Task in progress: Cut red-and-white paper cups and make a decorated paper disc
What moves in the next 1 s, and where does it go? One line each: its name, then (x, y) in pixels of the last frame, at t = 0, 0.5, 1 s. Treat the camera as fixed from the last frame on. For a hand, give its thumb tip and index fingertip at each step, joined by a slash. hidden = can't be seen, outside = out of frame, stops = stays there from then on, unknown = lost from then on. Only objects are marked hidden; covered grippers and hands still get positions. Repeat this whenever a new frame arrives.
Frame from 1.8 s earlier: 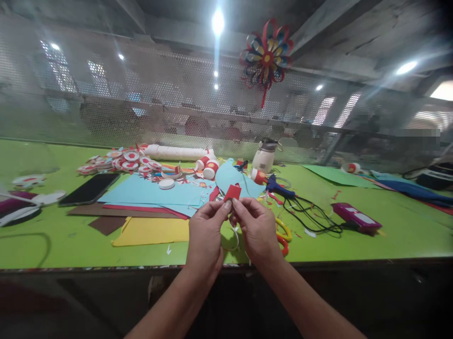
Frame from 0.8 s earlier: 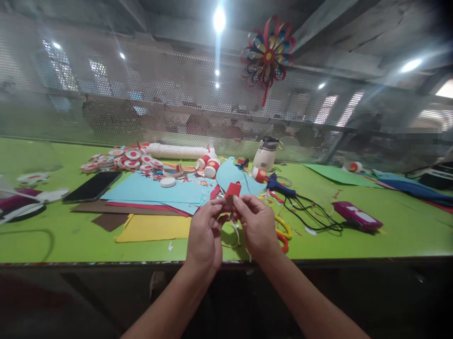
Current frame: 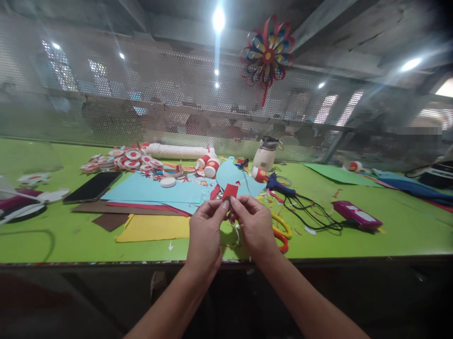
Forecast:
small red-and-white paper cup piece: (231, 192) (219, 177) (206, 160)
large scissors with red and yellow handles: (280, 233) (280, 233) (248, 213)
left hand: (231, 201)/(228, 203) (221, 183)/(216, 188) (207, 165)/(201, 170)
right hand: (232, 199)/(232, 205) (248, 206)/(247, 208) (264, 227)/(248, 213)

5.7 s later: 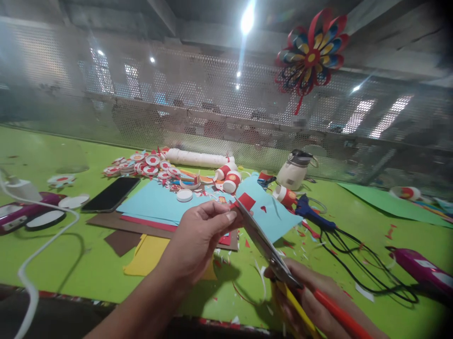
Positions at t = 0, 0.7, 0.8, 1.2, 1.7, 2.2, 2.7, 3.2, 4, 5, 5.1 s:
small red-and-white paper cup piece: (244, 202) (256, 210) (256, 210) (256, 208) (257, 210) (256, 215) (257, 215) (257, 216) (255, 221) (242, 234) (242, 236)
large scissors with red and yellow handles: hidden (300, 276) (300, 276) (300, 273) (300, 273) (297, 276) (300, 278) (301, 280) (301, 280) (314, 283) (315, 285)
left hand: (241, 212)/(236, 216) (253, 221)/(242, 224) (253, 220)/(242, 223) (252, 216)/(243, 219) (253, 219)/(244, 220) (254, 222)/(242, 223) (253, 223)/(243, 225) (254, 223)/(246, 226) (251, 223)/(242, 226) (242, 239)/(238, 239) (242, 242)/(238, 241)

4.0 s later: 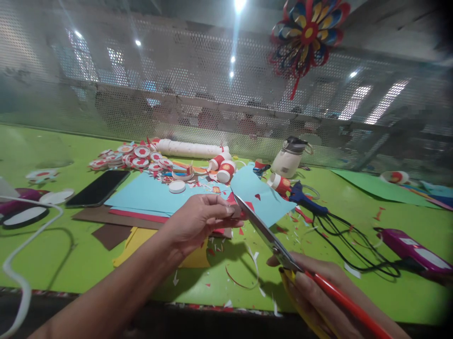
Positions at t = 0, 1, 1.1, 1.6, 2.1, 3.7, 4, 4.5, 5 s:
small red-and-white paper cup piece: (245, 208) (233, 222) (232, 224) (233, 229) (233, 230) stops
large scissors with red and yellow handles: (290, 264) (303, 264) (304, 266) (309, 268) (314, 272) hidden (315, 273) stops
left hand: (241, 210)/(232, 213) (233, 227)/(229, 227) (232, 229)/(229, 228) (235, 234)/(231, 233) (237, 238)/(231, 237) stops
right hand: (291, 275)/(267, 266) (303, 288)/(281, 250) (306, 292)/(282, 252) (319, 295)/(290, 256) (324, 292)/(296, 258) unknown

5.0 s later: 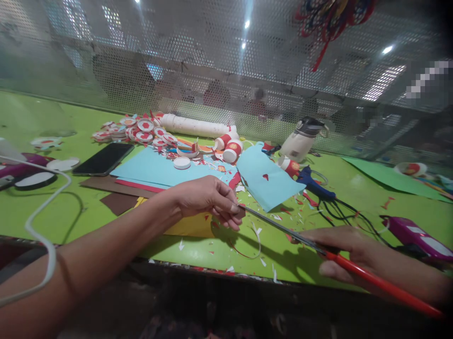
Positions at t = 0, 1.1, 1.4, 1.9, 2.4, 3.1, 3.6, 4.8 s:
small red-and-white paper cup piece: (241, 207) (241, 208) (242, 208) (239, 210) (236, 200) (239, 202) (235, 197) (230, 187)
large scissors with red and yellow handles: (321, 250) (316, 254) (317, 256) (318, 245) (321, 222) (304, 214) (342, 237) (342, 237)
left hand: (242, 214)/(237, 212) (243, 216)/(237, 214) (244, 216)/(237, 215) (242, 215)/(235, 213) (240, 203)/(232, 201) (238, 204)/(234, 199) (234, 198)/(232, 196) (235, 192)/(226, 188)
right hand: (316, 267)/(292, 239) (310, 271)/(290, 233) (310, 272)/(292, 234) (304, 255)/(293, 233) (309, 224)/(303, 206) (290, 208)/(288, 193) (293, 244)/(289, 235) (250, 193)/(246, 191)

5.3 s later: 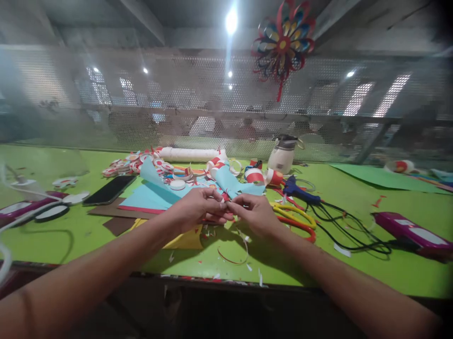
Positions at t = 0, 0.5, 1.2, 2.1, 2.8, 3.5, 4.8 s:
left hand: (230, 207)/(223, 203) (231, 198)/(224, 198) (223, 196)/(219, 193) (222, 195)/(218, 196) (230, 205)/(227, 207) stops
right hand: (227, 205)/(228, 210) (236, 197)/(240, 203) (233, 213)/(238, 219) (240, 206)/(239, 210) (232, 205)/(236, 211) (236, 194)/(237, 213) (231, 207)/(235, 214)

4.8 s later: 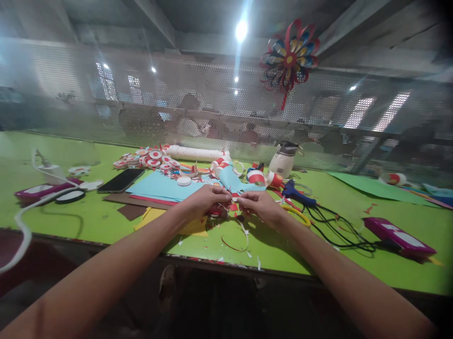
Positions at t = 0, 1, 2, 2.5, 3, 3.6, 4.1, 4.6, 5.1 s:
small red-and-white paper cup piece: (234, 198) (234, 201) (236, 199) (236, 195) (237, 196) (243, 192) (243, 196) (240, 196) (239, 194)
white paper disc: (184, 181) (184, 181) (184, 181) (184, 181) (184, 181) (184, 181) (184, 181) (194, 176) (235, 192)
left hand: (234, 199)/(232, 201) (235, 203)/(232, 203) (236, 201)/(235, 203) (236, 198)/(235, 200) (236, 200)/(234, 202) (214, 174)/(216, 176) unknown
right hand: (236, 201)/(238, 207) (237, 201)/(240, 206) (240, 199)/(239, 200) (241, 202)/(238, 199) (241, 195)/(243, 201) (244, 191)/(247, 198) (242, 195)/(248, 202) (240, 196)/(245, 202) (241, 193)/(245, 196)

